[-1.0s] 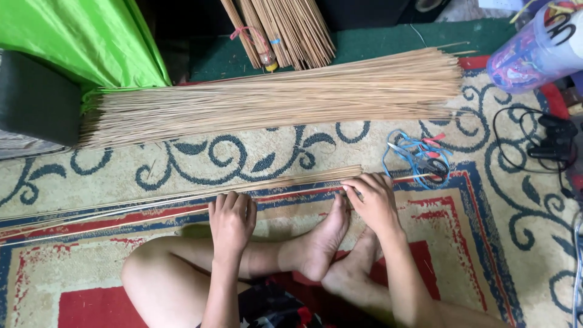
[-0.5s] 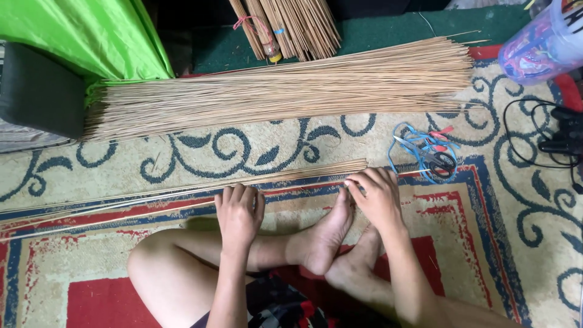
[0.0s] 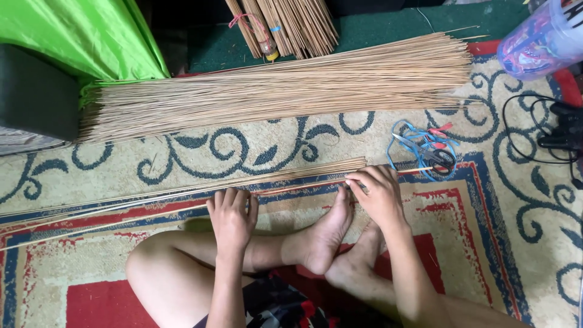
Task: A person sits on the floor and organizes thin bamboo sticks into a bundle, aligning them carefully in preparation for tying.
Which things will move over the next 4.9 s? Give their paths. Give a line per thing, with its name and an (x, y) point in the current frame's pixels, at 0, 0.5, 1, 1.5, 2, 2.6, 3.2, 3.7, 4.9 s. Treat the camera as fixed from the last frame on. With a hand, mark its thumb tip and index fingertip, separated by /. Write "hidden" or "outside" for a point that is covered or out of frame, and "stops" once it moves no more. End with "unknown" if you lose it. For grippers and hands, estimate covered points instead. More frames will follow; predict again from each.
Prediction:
single thin bamboo stick: (217, 204) (232, 201) (234, 198) (235, 200) (228, 200) (221, 200) (220, 201) (193, 207) hidden
left hand: (253, 195)/(248, 198) (248, 198)/(244, 201) (256, 197)/(252, 196) (254, 196)/(250, 199) (246, 194)/(243, 196) (247, 194)/(245, 196) (255, 194)/(253, 194) (273, 195)/(265, 197) (252, 193)/(244, 183)
right hand: (349, 181)/(347, 178) (350, 181)/(347, 180) (341, 187)/(339, 180) (345, 180)/(343, 179) (353, 176)/(355, 175) (349, 178)/(349, 176) (339, 177)/(338, 176) (335, 185)/(334, 182) (331, 178)/(329, 164)

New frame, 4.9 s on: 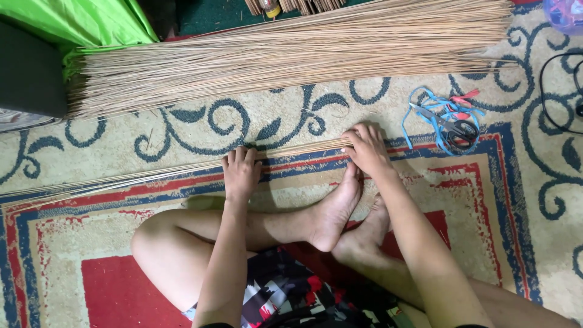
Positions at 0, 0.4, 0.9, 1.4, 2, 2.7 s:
left hand: (260, 165)/(252, 156) (258, 161)/(254, 159) (255, 159)/(251, 159) (254, 156)/(251, 157) (252, 154)/(251, 153) (249, 154)/(250, 150)

